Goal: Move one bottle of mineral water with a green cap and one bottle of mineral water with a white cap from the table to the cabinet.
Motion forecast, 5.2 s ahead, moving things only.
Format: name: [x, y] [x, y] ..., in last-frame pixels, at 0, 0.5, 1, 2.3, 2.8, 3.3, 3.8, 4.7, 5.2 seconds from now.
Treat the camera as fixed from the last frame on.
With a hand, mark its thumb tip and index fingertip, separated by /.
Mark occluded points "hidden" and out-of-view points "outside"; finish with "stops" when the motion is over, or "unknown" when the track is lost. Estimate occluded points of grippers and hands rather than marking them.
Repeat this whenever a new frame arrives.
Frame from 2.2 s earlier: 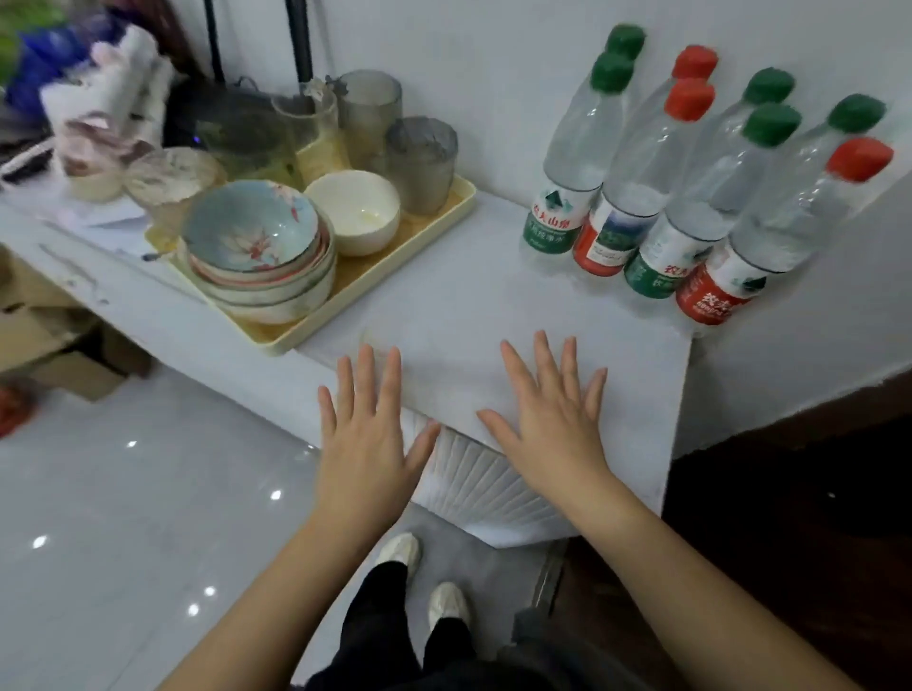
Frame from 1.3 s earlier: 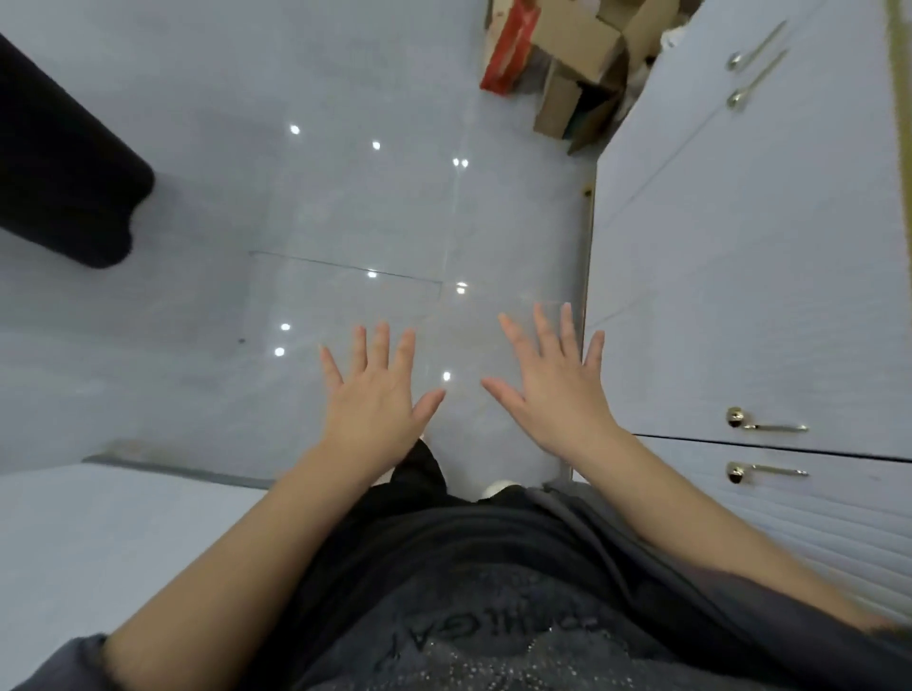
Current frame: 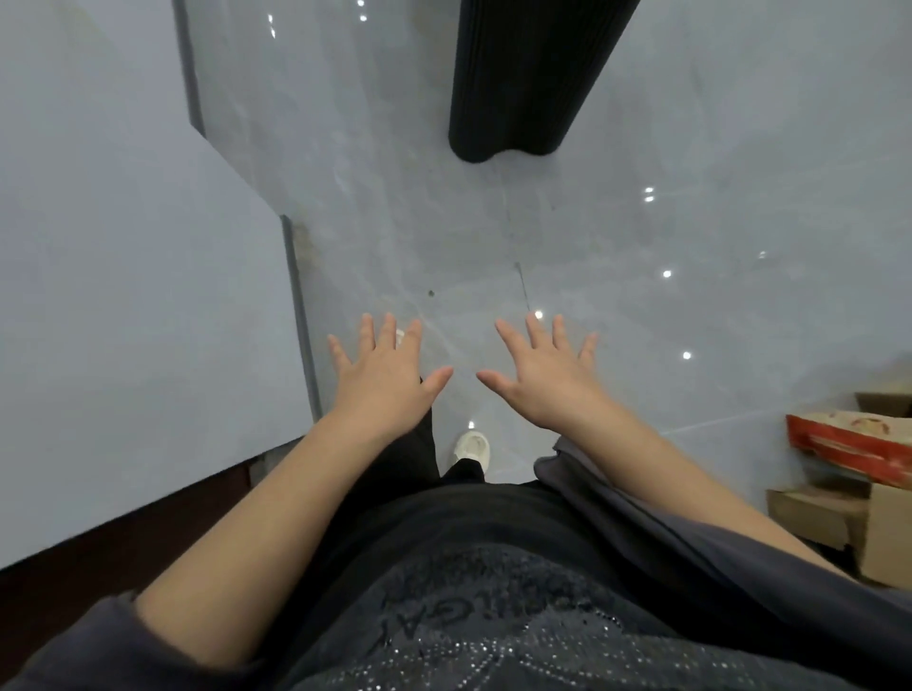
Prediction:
left hand: [448, 360]/[413, 314] [381, 180]/[360, 140] [334, 3]/outside outside outside outside outside outside outside
right hand: [480, 366]/[501, 316] [413, 175]/[445, 134] outside outside outside outside outside outside outside

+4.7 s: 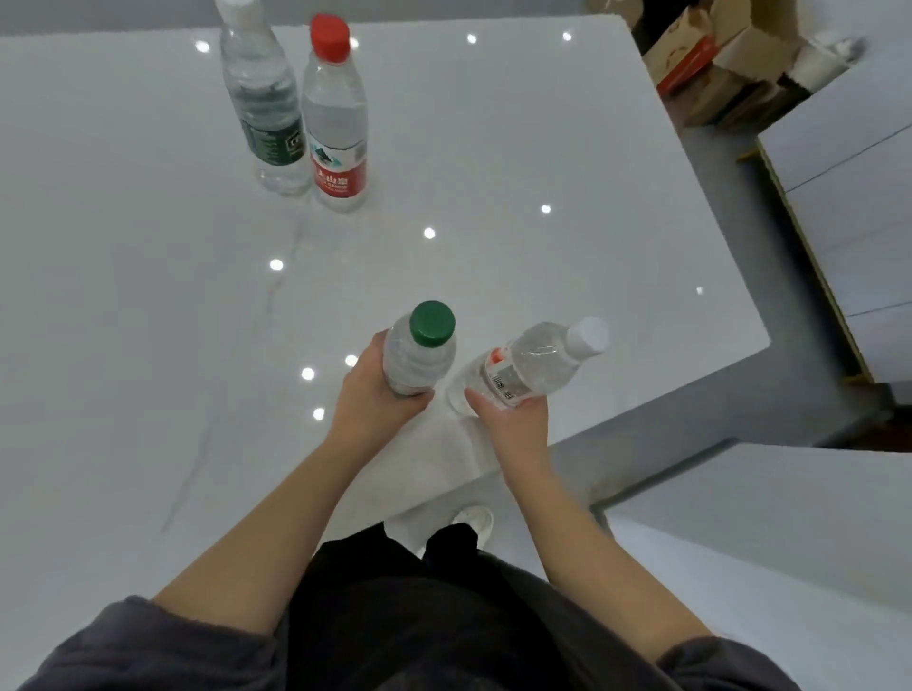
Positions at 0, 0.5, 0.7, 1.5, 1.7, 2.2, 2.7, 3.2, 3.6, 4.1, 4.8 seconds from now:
green-capped water bottle: [419, 352] [702, 455] [809, 494] outside outside outside outside outside outside outside outside
white-capped water bottle with red and white label: [524, 369] [838, 536] outside outside outside outside outside outside outside outside outside
left hand: [431, 389]/[409, 348] [715, 518]/[716, 468] [823, 570]/[821, 509] outside outside outside outside outside outside outside outside
right hand: [463, 393]/[493, 367] [750, 520]/[788, 508] [860, 576]/outside outside outside outside outside outside outside outside outside

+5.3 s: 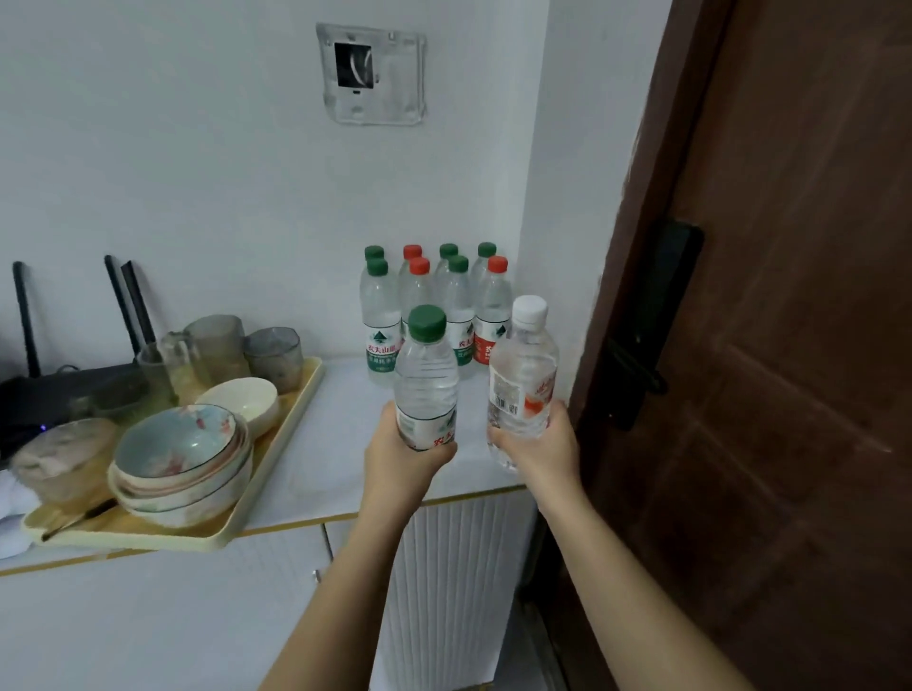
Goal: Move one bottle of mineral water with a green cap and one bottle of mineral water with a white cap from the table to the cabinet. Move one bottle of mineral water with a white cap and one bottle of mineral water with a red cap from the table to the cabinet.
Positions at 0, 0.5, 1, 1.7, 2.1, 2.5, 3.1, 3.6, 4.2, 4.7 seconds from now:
green-capped water bottle: [426, 385] [447, 361] [451, 352] [466, 341] [468, 340] [462, 343] [462, 343] hidden hidden hidden
white-capped water bottle with red and white label: [522, 382] [509, 368] [509, 359] [512, 348] [513, 346] [502, 348] [502, 348] hidden hidden hidden
left hand: [453, 444]/[428, 410] [464, 405]/[447, 382] [466, 401]/[447, 373] [475, 393]/[459, 365] [476, 393]/[459, 367] [462, 415]/[417, 382] outside outside unknown
right hand: [484, 431]/[526, 401] [476, 397]/[507, 382] [478, 393]/[512, 378] [484, 388]/[511, 362] [487, 393]/[512, 362] [491, 422]/[523, 384] [422, 663]/[383, 584] outside unknown

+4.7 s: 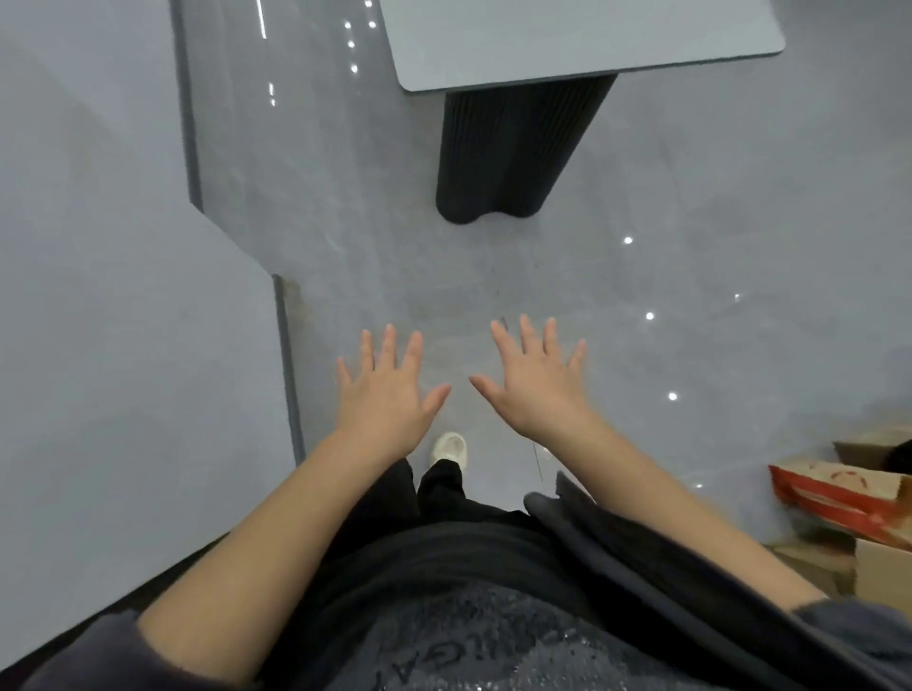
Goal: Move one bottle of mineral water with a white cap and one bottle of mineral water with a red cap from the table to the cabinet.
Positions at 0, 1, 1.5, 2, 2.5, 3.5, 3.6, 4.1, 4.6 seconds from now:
left hand: [445, 377]/[414, 325] [331, 9]/outside outside outside outside outside outside outside outside
right hand: [473, 369]/[498, 316] [376, 26]/[410, 10] outside outside outside outside outside outside outside

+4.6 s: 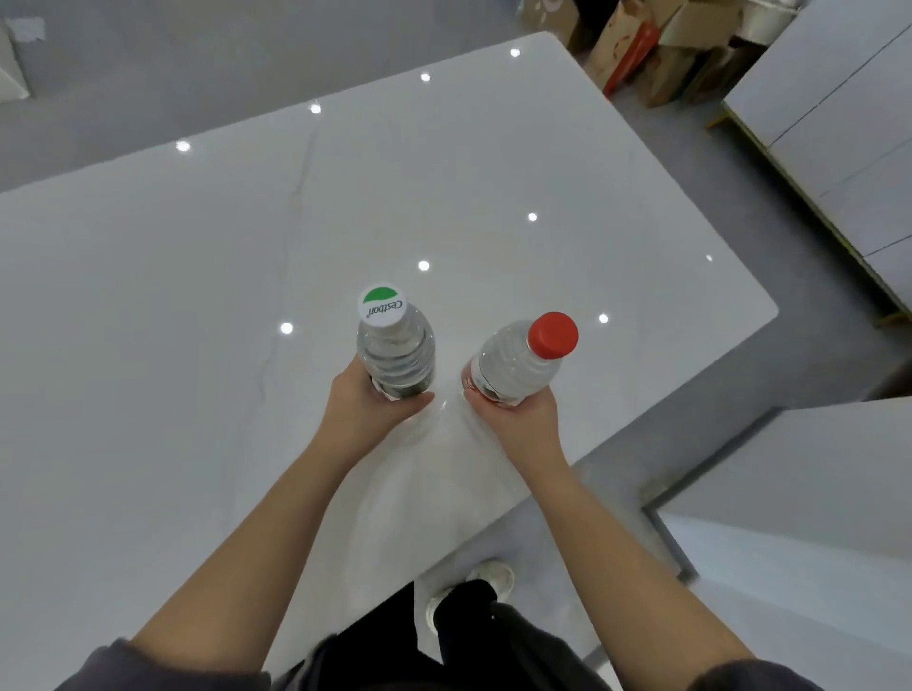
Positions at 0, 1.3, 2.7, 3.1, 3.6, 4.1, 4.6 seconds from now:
white-capped water bottle with dark green label: [396, 346] hidden hidden outside outside outside outside
red-capped water bottle: [516, 362] hidden hidden outside outside outside outside
left hand: [427, 398]/[404, 374] outside outside outside outside outside outside

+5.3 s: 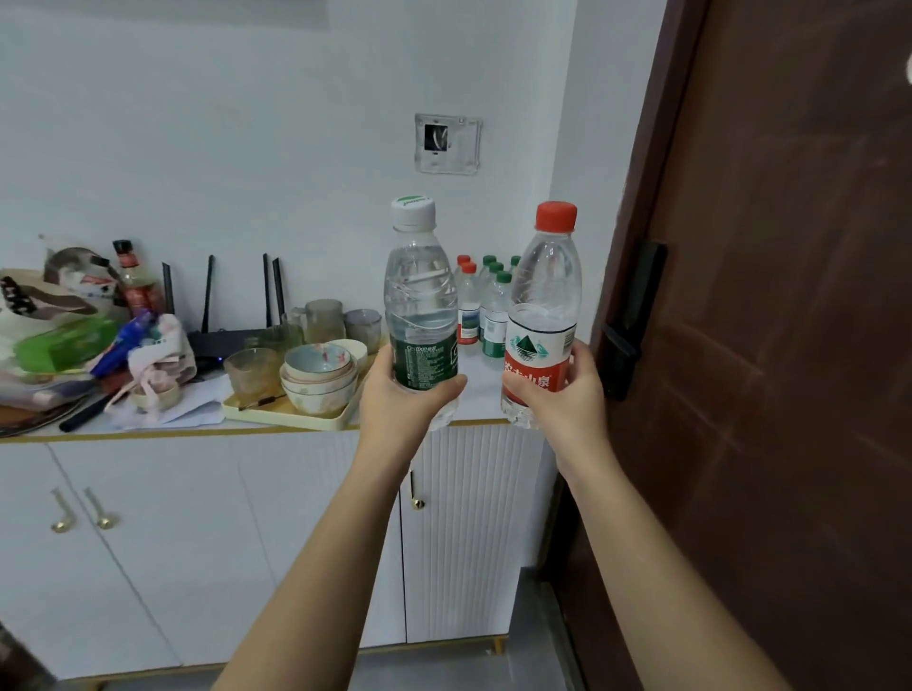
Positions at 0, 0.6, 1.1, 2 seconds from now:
white-capped water bottle with dark green label: [422, 311] [427, 329] [442, 344] [441, 327]
red-capped water bottle: [542, 315] [493, 333] [485, 346] [473, 329]
left hand: [465, 382]/[430, 347] [445, 370]/[422, 349] [460, 375]/[439, 354] [454, 361]/[432, 343]
right hand: [500, 375]/[546, 334] [465, 365]/[494, 345] [465, 373]/[486, 355] [468, 365]/[486, 361]

